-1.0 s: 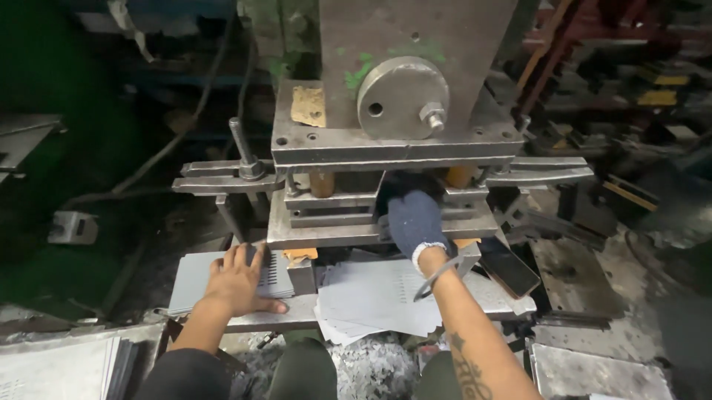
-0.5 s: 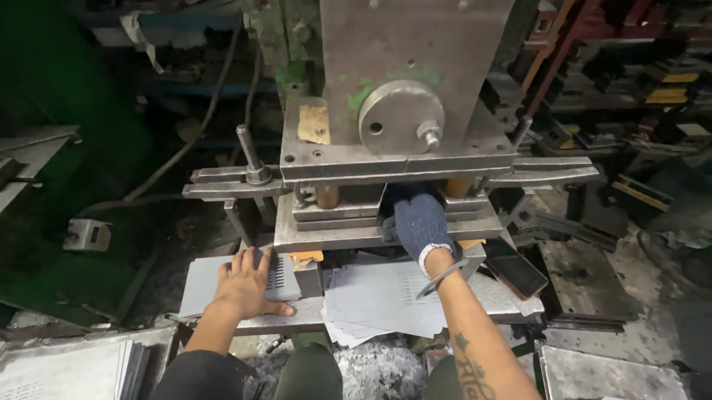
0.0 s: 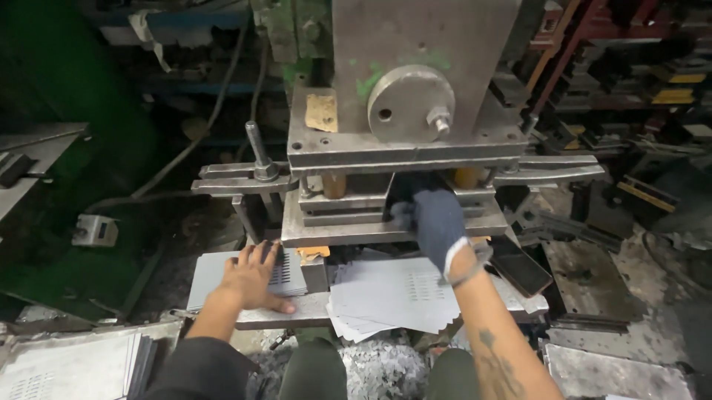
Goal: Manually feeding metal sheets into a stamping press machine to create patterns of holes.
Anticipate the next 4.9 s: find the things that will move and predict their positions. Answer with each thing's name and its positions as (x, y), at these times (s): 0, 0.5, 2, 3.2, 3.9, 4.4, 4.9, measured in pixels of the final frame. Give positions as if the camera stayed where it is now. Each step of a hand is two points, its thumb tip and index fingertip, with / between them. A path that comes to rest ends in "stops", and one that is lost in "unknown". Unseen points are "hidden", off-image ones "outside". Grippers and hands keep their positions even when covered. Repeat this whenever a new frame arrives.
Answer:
slotted grey metal sheet: (394, 200) (395, 286) (389, 289) (389, 289) (389, 289) hidden hidden
slotted grey metal sheet: (239, 277) (247, 270) (393, 209) (393, 211) (393, 213) (395, 288) (391, 289)
slotted grey metal sheet: hidden hidden (236, 277) (236, 277) (236, 277) (240, 277) (312, 335)
left hand: (289, 314)/(272, 241) (258, 320)/(257, 236) (308, 309)/(277, 246) (309, 307)/(277, 246) (307, 308)/(273, 245) (264, 312)/(266, 249) (324, 381)/(316, 293)
right hand: (414, 201)/(412, 208) (423, 307)/(410, 311) (404, 205)/(409, 213) (409, 206)/(412, 211) (415, 218)/(407, 232) (425, 294)/(411, 321) (354, 364)/(348, 353)

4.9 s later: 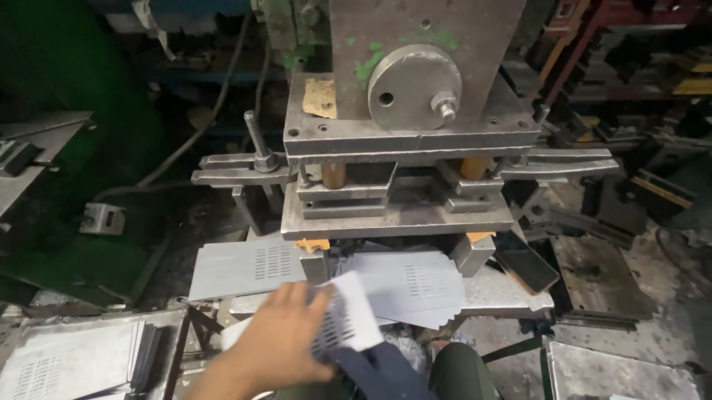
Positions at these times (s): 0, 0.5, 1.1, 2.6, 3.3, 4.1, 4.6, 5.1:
slotted grey metal sheet: (311, 328) (407, 214) (394, 197) (393, 199) (403, 228) (387, 282) stops
slotted grey metal sheet: (247, 268) (247, 268) (247, 268) (247, 268) (247, 268) (226, 326) (378, 294) (387, 191)
left hand: (322, 374)/(316, 285) (280, 253)/(275, 219) (308, 318)/(277, 236) (310, 318)/(277, 236) (306, 316)/(278, 236) (254, 344)/(257, 266) (300, 297)/(278, 264) (310, 303)/(267, 243)
right hand: (354, 357)/(348, 346) (433, 241)/(437, 221) (437, 216)/(429, 212) (416, 195)/(406, 200) (436, 238)/(418, 253) (395, 320)/(388, 335) (419, 309)/(424, 291) (413, 220)/(402, 223)

